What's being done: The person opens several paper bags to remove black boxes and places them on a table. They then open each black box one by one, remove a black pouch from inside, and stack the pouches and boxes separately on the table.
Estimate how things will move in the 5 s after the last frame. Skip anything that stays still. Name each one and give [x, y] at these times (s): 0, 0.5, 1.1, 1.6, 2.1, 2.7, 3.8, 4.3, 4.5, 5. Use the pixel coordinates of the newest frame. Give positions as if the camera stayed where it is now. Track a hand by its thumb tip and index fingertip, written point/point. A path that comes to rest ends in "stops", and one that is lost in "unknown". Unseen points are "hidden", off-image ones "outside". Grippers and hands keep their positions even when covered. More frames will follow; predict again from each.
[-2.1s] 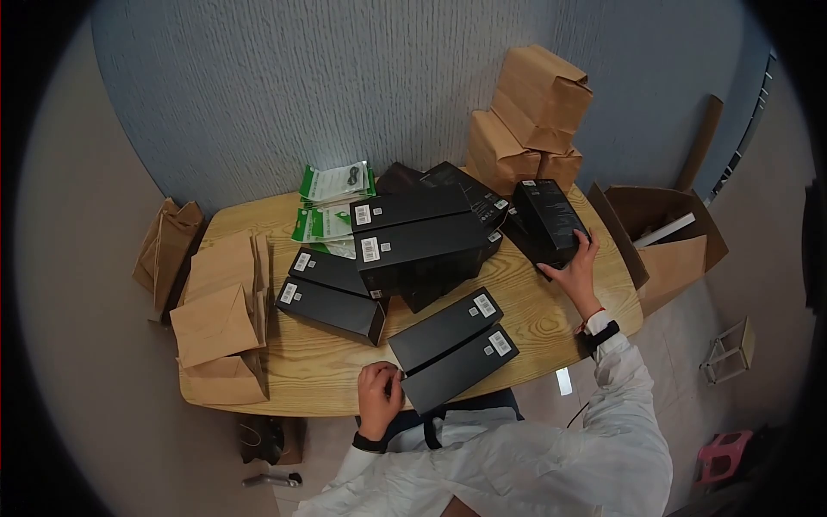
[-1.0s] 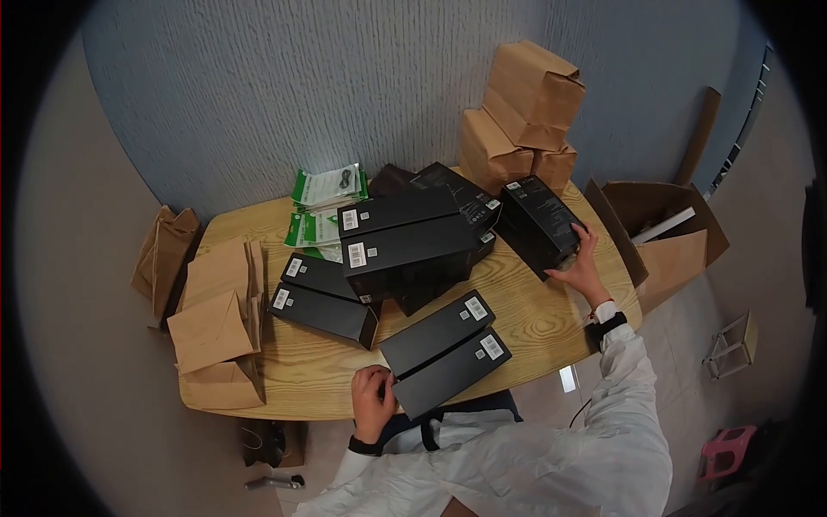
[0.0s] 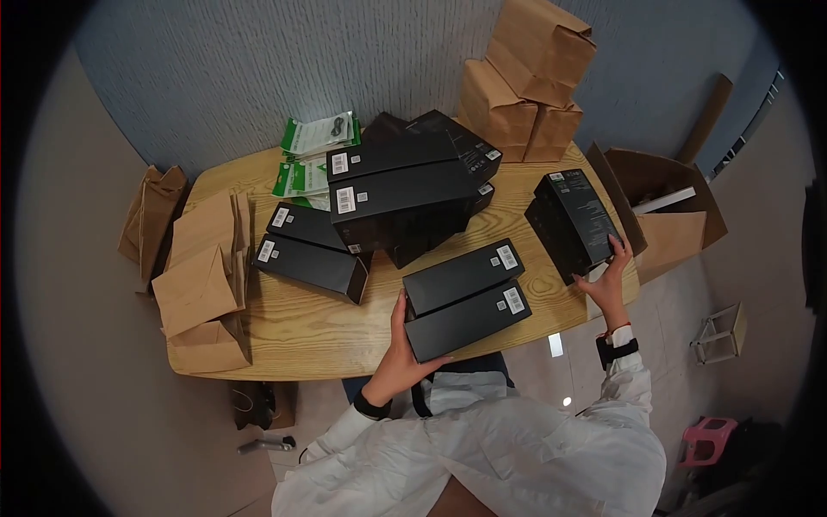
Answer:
stack of two black boxes: [572, 224] [595, 234] [604, 230] [605, 208] [585, 169] [607, 179] stops
pair of black boxes: [465, 300] [528, 266] [538, 239] [543, 202] [536, 179] [554, 180] stops
pair of black boxes: [398, 187] [398, 187] [398, 187] [398, 187] [398, 187] [398, 187] [399, 204] [395, 202] [425, 210] [565, 146]
left hand: [450, 359]/[399, 293] [502, 300]/[469, 235] [554, 310]/[511, 249] [552, 260]/[518, 205] [522, 217]/[502, 183] [422, 228]/[327, 164] [432, 251]/[348, 233] [443, 274]/[355, 231] [465, 288]/[375, 226] [590, 208]/[538, 131]
right hand: [579, 274]/[613, 235] [588, 289]/[623, 252] [585, 282]/[623, 248] [591, 254]/[626, 220] [576, 215]/[604, 179] [484, 232]/[495, 121] [477, 233]/[442, 151] [455, 212]/[434, 169] [471, 258]/[470, 174] [612, 163]/[597, 147]

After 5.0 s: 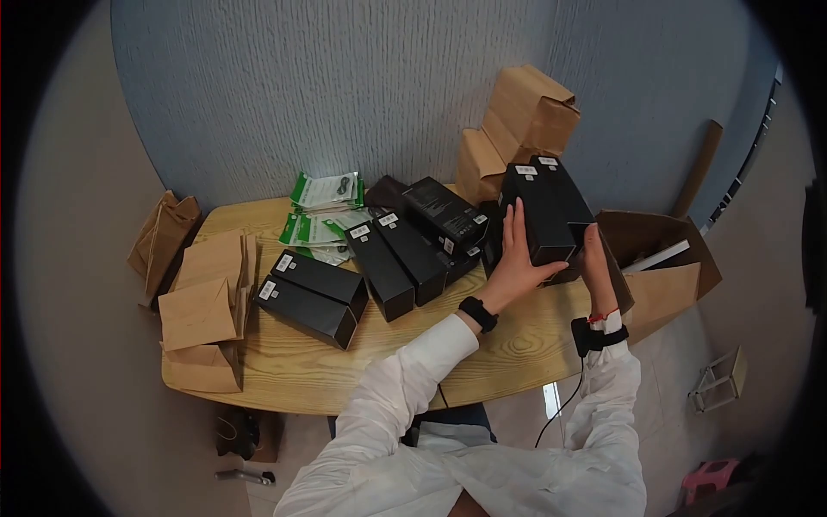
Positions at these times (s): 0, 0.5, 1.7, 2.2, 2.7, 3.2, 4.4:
pair of black boxes: [545, 212] [531, 221] stops
pair of black boxes: [397, 262] [397, 262] [386, 259] [391, 257] [401, 256] [414, 268] [416, 267]
stack of two black boxes: [446, 221] [446, 221] [440, 226] [439, 226] [458, 237] [471, 248] [472, 250]
left hand: [562, 269]/[515, 200] [534, 277]/[487, 215] [421, 298]/[369, 268] [395, 288]/[368, 281] [382, 276]/[370, 270] [395, 283]/[383, 273] [343, 340]/[288, 326]
right hand: [588, 225]/[577, 211] [554, 250]/[585, 224] [464, 216]/[458, 232] [471, 227]/[467, 238] [479, 251]/[486, 261] [481, 289]/[480, 286] [326, 310]/[347, 287]

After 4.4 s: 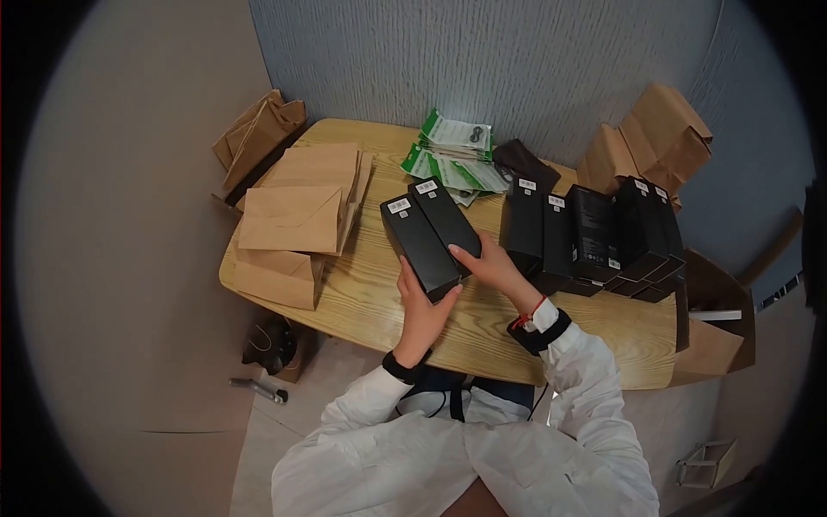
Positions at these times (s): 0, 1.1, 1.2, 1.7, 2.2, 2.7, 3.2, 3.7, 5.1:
black box with barcode label: [446, 221] [477, 238] stops
black box sleeve with white print: [419, 246] [479, 235] [478, 237] [489, 316] [494, 339] [494, 341] [492, 337] [489, 335] [534, 370]
left hand: [458, 287]/[400, 256] [477, 266]/[475, 245] [460, 224]/[442, 194] [463, 324]/[454, 271] [461, 381]/[448, 306] [462, 376]/[453, 305] [460, 368]/[453, 298] [458, 365]/[453, 298] [490, 392]/[508, 356]
right hand: [449, 251]/[470, 234] [528, 257]/[500, 266] [519, 257]/[496, 264] [543, 324]/[533, 317] [549, 338]/[548, 321] [550, 338]/[538, 335] [546, 334]/[533, 336] [543, 331]/[530, 334] [585, 367]/[580, 355]

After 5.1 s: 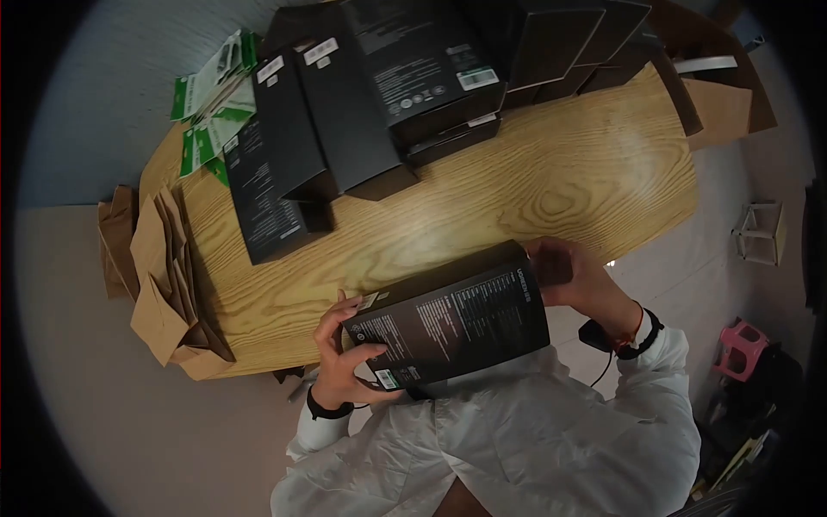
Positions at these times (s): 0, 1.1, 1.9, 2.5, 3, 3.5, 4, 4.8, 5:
black box sleeve with white print: [447, 321] [397, 310] [424, 302] [426, 307] [458, 310] [398, 290] [393, 297] [383, 302] [386, 302]
left hand: [403, 378]/[378, 345] [323, 353]/[297, 341] [347, 349]/[319, 313] [390, 384]/[342, 313] [409, 404]/[398, 366] [379, 359]/[347, 290] [373, 355]/[354, 287] [361, 358]/[355, 292] [359, 360]/[353, 292]
right hand: [526, 293]/[516, 260] [475, 348]/[477, 271] [499, 263]/[495, 240] [506, 270]/[517, 248] [491, 355]/[471, 259] [470, 242]/[461, 217] [457, 273]/[443, 238] [449, 267]/[417, 208] [469, 260]/[437, 202]

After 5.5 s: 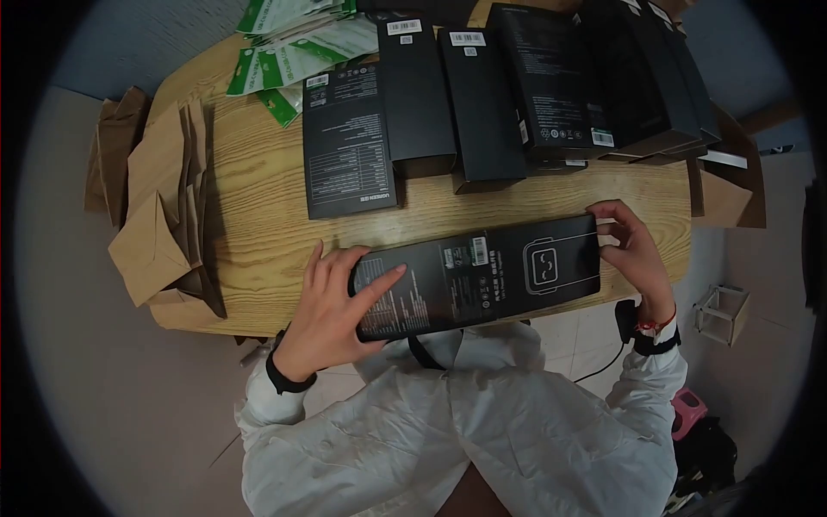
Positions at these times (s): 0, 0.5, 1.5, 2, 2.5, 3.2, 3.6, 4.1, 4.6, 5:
black box sleeve with white print: [426, 286] [353, 285] [332, 258] stops
black flip-lid box with robot drawing: [545, 265] [502, 278] [537, 293] [512, 293] [494, 292] [496, 292] [486, 296] [484, 295] [490, 307] [497, 304]
black drawstring pouch: hidden hidden hidden hidden hidden [489, 295] [489, 295] [480, 295] [598, 299] [706, 292]
left hand: [382, 339]/[402, 270] [333, 351]/[328, 280] [523, 346]/[566, 255] [330, 348]/[309, 288] [373, 345]/[361, 317] [461, 345]/[450, 317] [430, 368]/[467, 362] [423, 368]/[470, 360] [435, 371]/[474, 346] [438, 393]/[461, 346]
right hand: [602, 256]/[589, 210] [544, 316]/[564, 222] [542, 326]/[585, 240] [548, 327]/[565, 261] [562, 289]/[571, 250] [544, 305]/[539, 255] [532, 303]/[522, 266] [525, 287]/[527, 274] [695, 295]/[688, 277] [792, 286]/[776, 274]

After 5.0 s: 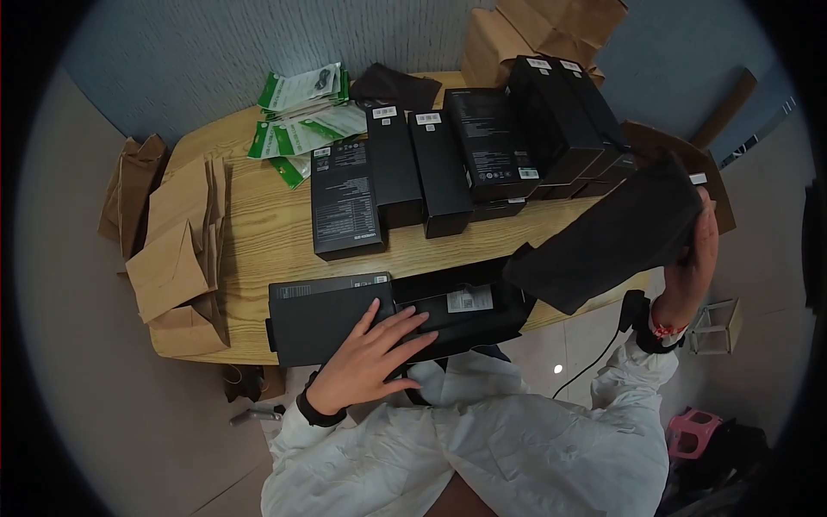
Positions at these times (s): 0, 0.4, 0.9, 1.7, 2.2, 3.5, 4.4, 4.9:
black drawstring pouch: [610, 237] [594, 260] [565, 252] [577, 237] [572, 245] stops
left hand: [421, 389]/[436, 341] [420, 367]/[434, 336] [408, 361]/[437, 342] [406, 354]/[440, 340] unknown
right hand: [705, 208]/[688, 209] [643, 208]/[634, 214] [589, 222]/[583, 217] [565, 273]/[583, 244] [544, 290]/[558, 248] [488, 310]/[475, 284] [482, 320]/[474, 277] [527, 308]/[523, 264]

